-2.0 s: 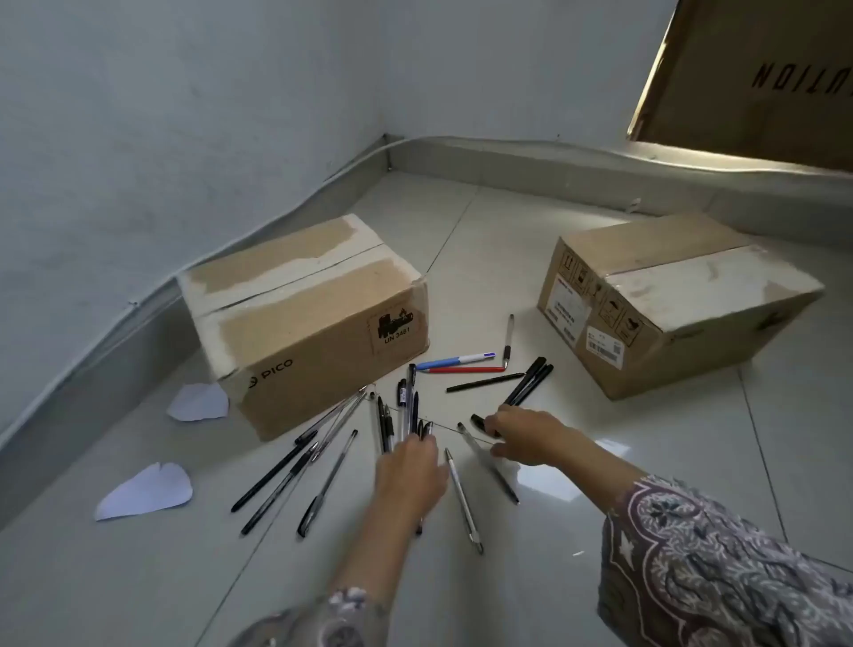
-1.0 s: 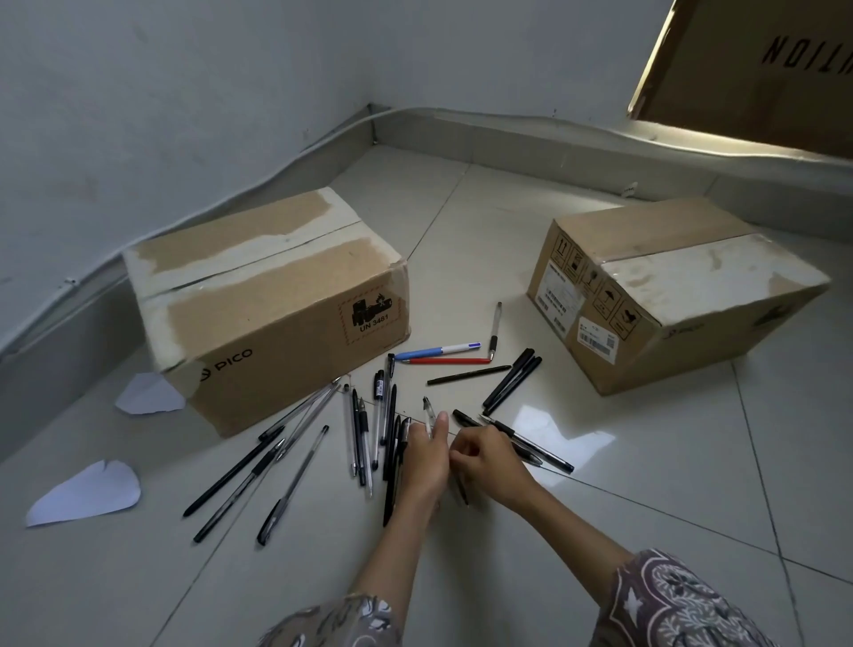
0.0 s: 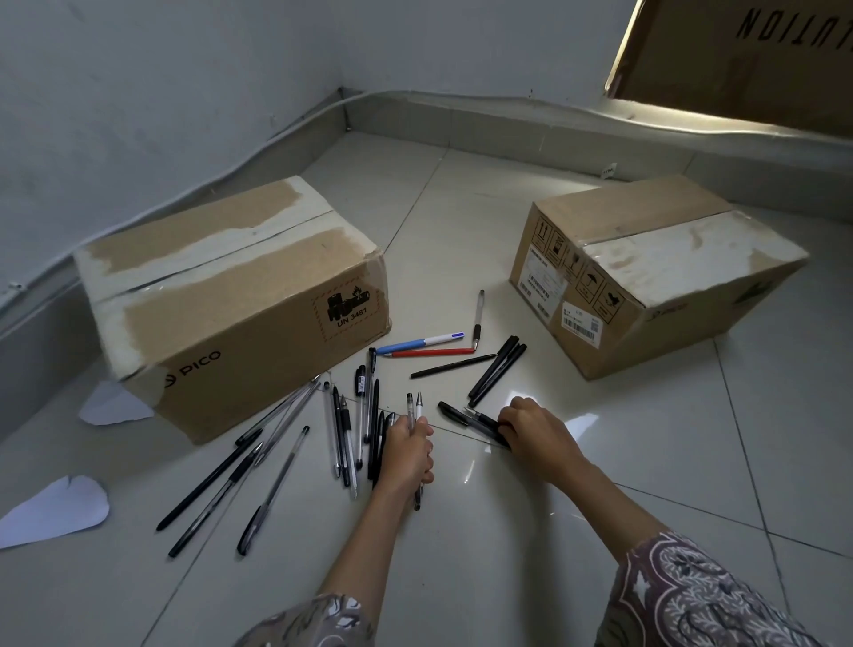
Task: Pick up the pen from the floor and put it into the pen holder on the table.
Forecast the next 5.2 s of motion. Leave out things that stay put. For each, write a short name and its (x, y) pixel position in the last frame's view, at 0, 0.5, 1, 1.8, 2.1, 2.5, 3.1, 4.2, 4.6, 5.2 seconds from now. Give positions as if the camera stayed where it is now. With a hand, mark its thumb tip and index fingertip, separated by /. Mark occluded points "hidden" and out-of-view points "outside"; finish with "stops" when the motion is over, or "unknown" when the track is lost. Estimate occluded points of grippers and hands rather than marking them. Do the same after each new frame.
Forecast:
pair of clear pens: (416, 440) (411, 439) (412, 416) hidden hidden hidden hidden outside hidden hidden
pair of black gel pens: (482, 426) (474, 419) (470, 398) hidden hidden hidden hidden outside outside outside
left hand: (422, 416)/(431, 433) (416, 417)/(425, 432) (417, 390)/(429, 409) unknown
right hand: (505, 417)/(505, 427) (483, 411)/(480, 417) (471, 403)/(477, 414) unknown

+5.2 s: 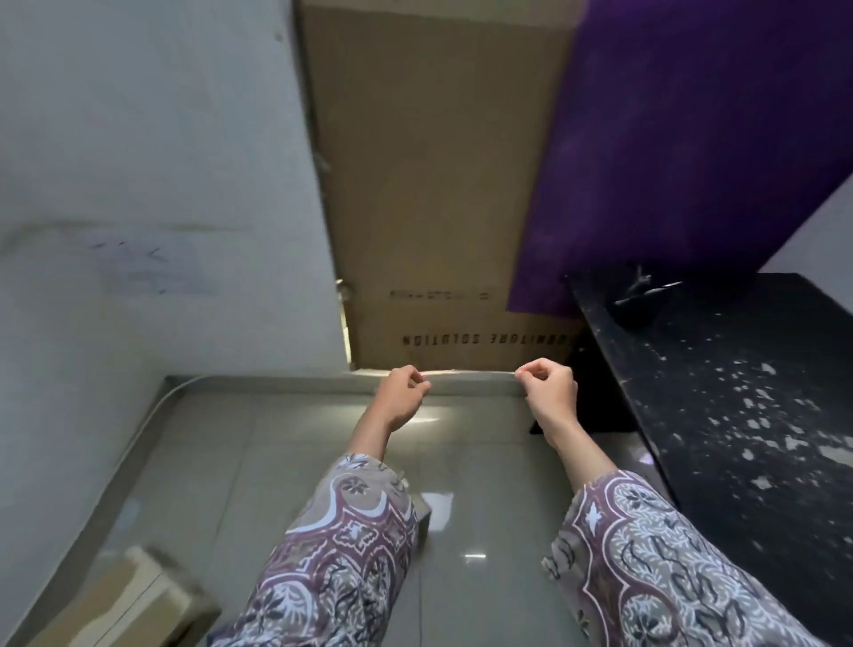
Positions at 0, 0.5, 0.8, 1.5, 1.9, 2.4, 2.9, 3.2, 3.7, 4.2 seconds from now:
left hand: (426, 383)/(423, 389) (160, 610)/(164, 607) outside outside outside outside outside outside outside outside
right hand: (519, 374)/(514, 377) (324, 564)/(320, 560) outside outside outside outside outside outside outside outside

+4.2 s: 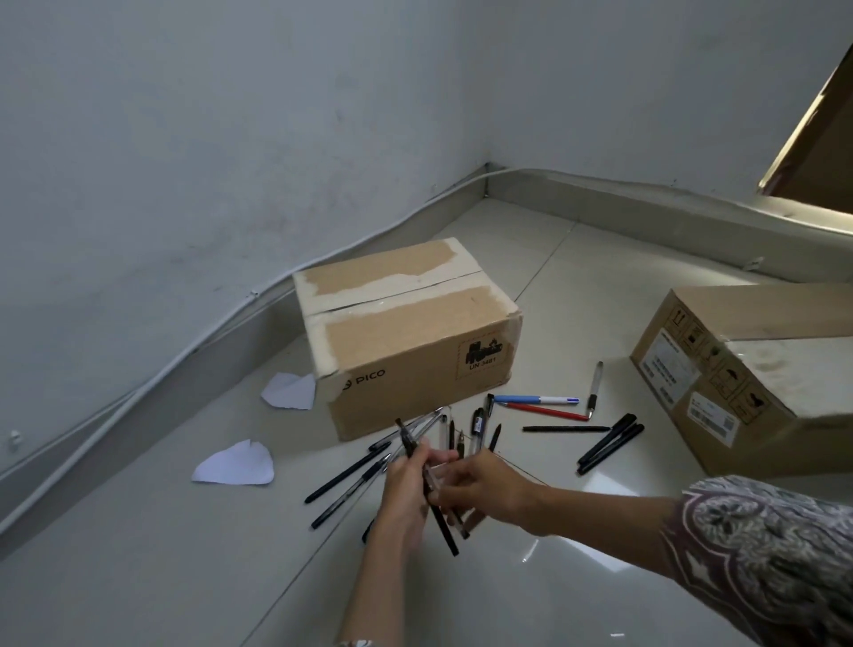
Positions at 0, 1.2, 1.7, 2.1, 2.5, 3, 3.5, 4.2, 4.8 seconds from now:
bunch of black pens: (428, 483) (392, 449) (439, 454) (574, 333) outside hidden hidden hidden hidden
clear pen with black cap: (369, 531) (369, 531) (460, 461) (603, 345) outside hidden hidden hidden hidden
clear white pen: (443, 434) (437, 437) (470, 442) (604, 342) outside hidden hidden hidden hidden
left hand: (427, 440)/(448, 463) (408, 463)/(402, 469) (461, 438)/(465, 438) (578, 335)/(595, 343) outside unknown
right hand: (433, 492)/(434, 499) (432, 445)/(443, 455) (458, 429)/(448, 438) (582, 333)/(577, 340) outside unknown

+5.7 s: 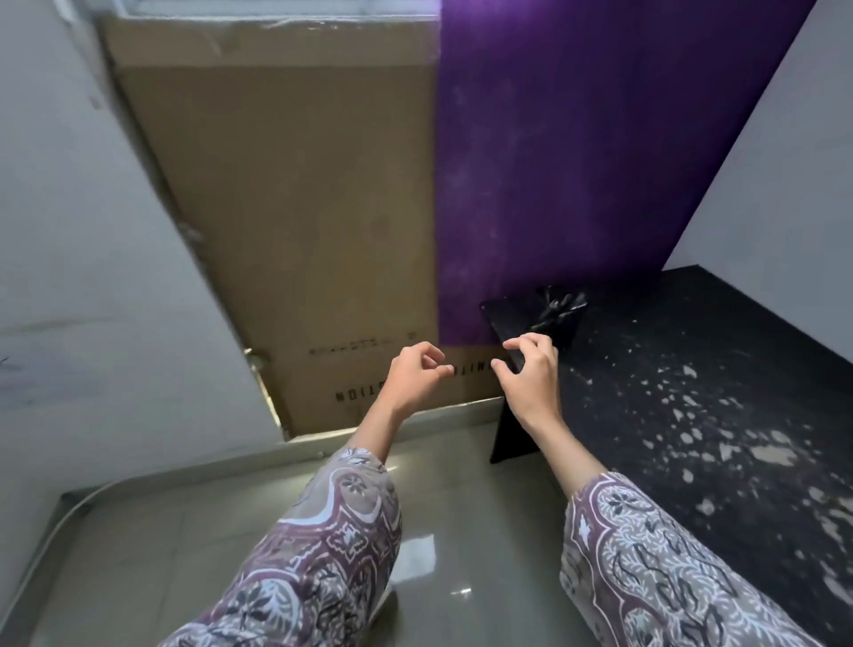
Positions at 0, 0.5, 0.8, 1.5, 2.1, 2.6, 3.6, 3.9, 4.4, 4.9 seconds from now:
left hand: (451, 365)/(445, 359) outside outside outside outside outside outside outside outside outside
right hand: (498, 359)/(505, 347) (228, 645)/(244, 611) outside outside outside outside outside outside outside outside

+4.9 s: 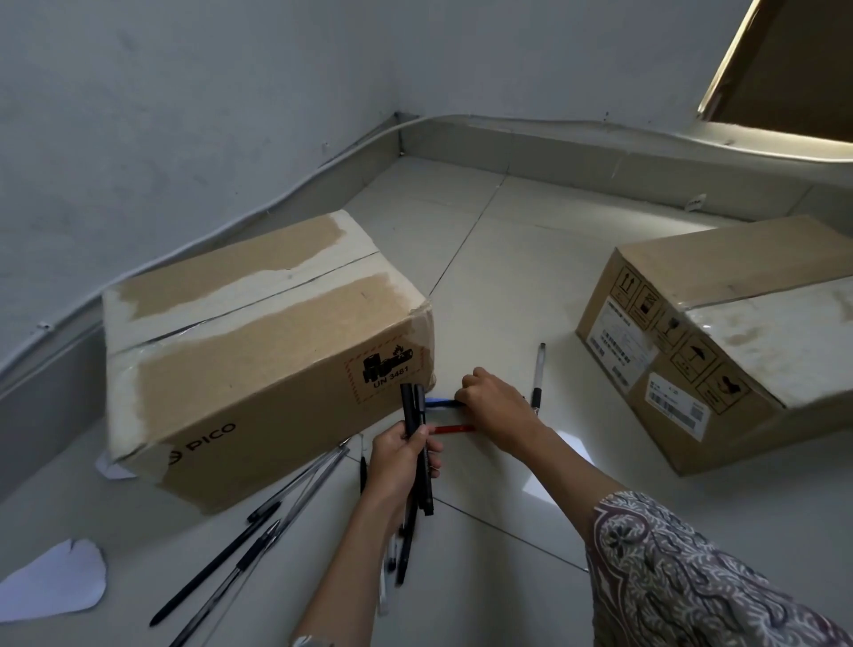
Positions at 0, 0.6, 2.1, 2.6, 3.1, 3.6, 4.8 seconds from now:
pair of black capped pens: (418, 447) (478, 389) hidden hidden hidden hidden hidden
blue and white pen: (450, 404) (573, 387) hidden hidden hidden hidden hidden
thin black pen: (453, 404) (604, 388) hidden hidden hidden hidden hidden
left hand: (424, 426)/(439, 430) (471, 370)/(487, 381) unknown
right hand: (468, 394)/(464, 396) (552, 372)/(549, 387) unknown

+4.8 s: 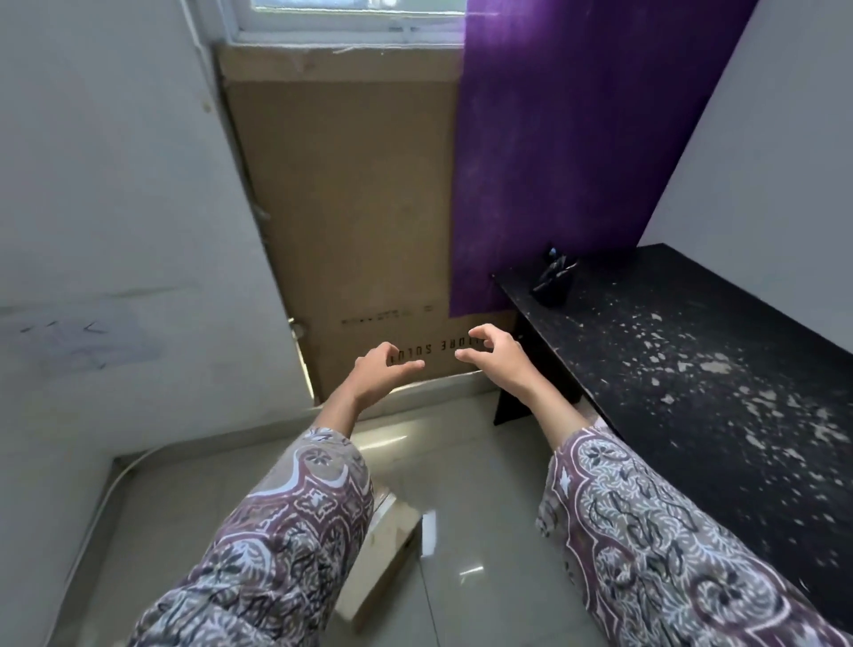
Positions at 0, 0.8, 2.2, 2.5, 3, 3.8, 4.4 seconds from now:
left hand: (426, 361)/(398, 355) outside outside outside outside outside outside
right hand: (457, 350)/(467, 333) outside/(241, 614) outside outside outside outside outside

